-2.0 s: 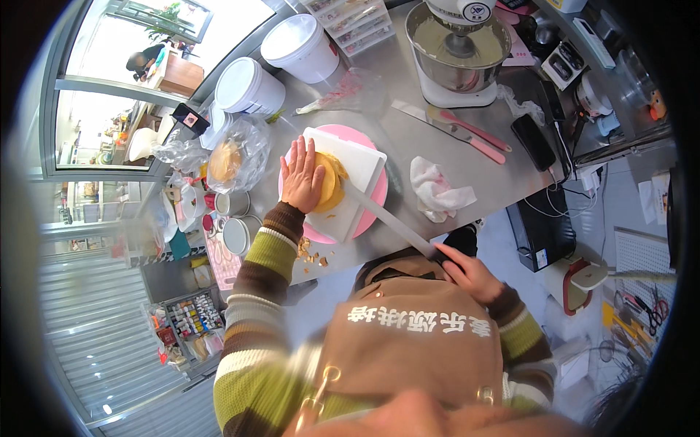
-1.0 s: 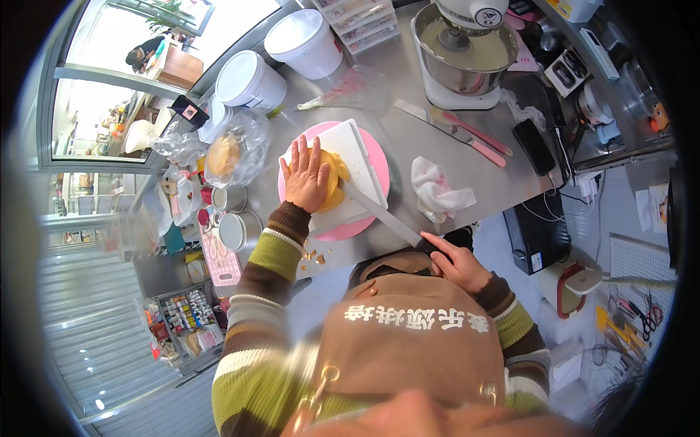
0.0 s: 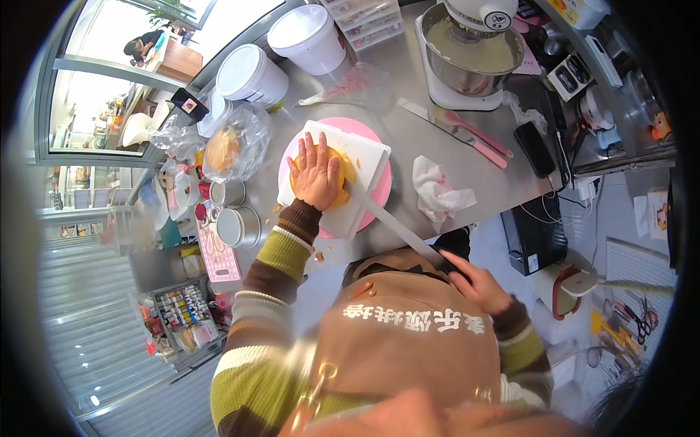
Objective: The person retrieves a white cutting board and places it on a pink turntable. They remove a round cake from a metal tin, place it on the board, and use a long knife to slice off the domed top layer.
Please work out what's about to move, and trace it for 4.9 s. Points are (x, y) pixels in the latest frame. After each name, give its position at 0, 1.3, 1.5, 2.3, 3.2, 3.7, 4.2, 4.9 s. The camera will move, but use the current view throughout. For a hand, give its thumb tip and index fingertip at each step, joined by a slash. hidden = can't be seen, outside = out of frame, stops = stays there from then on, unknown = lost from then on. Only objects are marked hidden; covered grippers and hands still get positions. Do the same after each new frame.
long serrated knife with black handle: (405, 233) (410, 225) (404, 230) (390, 221) (410, 238) (385, 226) (447, 210) (417, 184)
domed cake top layer: (320, 175) (326, 173) (326, 172) (320, 165) (318, 170) (316, 166) (250, 167) (274, 164)
left hand: (337, 162)/(322, 135) (336, 169)/(338, 140) (337, 161)/(332, 133) (329, 175)/(333, 148) (310, 213)/(320, 165) (315, 193)/(321, 171) (223, 173)/(233, 158) (256, 175)/(251, 172)
right hand: (451, 277)/(442, 251) (458, 271)/(448, 247) (460, 278)/(451, 253) (444, 272)/(435, 247) (446, 275)/(439, 251) (437, 273)/(428, 248) (482, 268)/(477, 244) (466, 253)/(462, 229)

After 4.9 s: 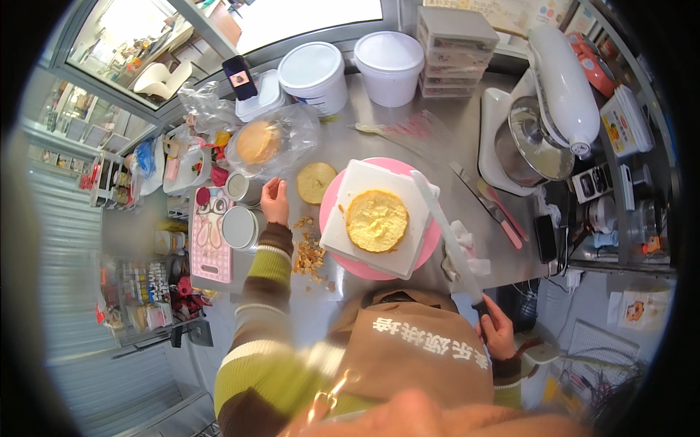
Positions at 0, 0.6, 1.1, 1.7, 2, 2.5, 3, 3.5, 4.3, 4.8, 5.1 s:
long serrated knife with black handle: (454, 247) (432, 258) (437, 270) (436, 265) (434, 268) (444, 283) (441, 281) (444, 291) (443, 292) (433, 271) (439, 273)
left hand: (287, 182)/(281, 176) (391, 242)/(397, 202) (391, 233)/(385, 191) (391, 218)/(379, 181) (388, 225)/(395, 191) (392, 213)/(383, 180) (381, 212)/(390, 181) (389, 211)/(381, 177) (387, 207)/(389, 175) (386, 201)/(386, 167) (383, 204)/(391, 173)
right hand: (482, 316)/(482, 295) (460, 311)/(460, 288) (460, 318)/(463, 294) (460, 325)/(464, 302) (458, 329)/(460, 306) (464, 333)/(468, 310) (464, 334)/(467, 310) (461, 338)/(466, 314) (463, 336)/(467, 313) (463, 340)/(467, 318) (465, 331)/(467, 308)

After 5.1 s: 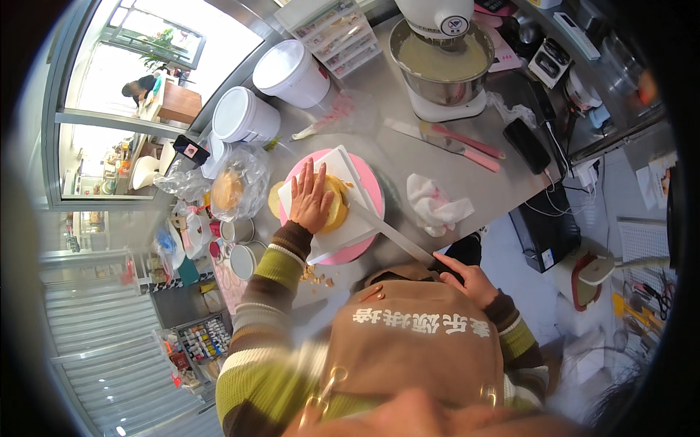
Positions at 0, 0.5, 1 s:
long serrated knife with black handle: (396, 236) (414, 256) (395, 240)

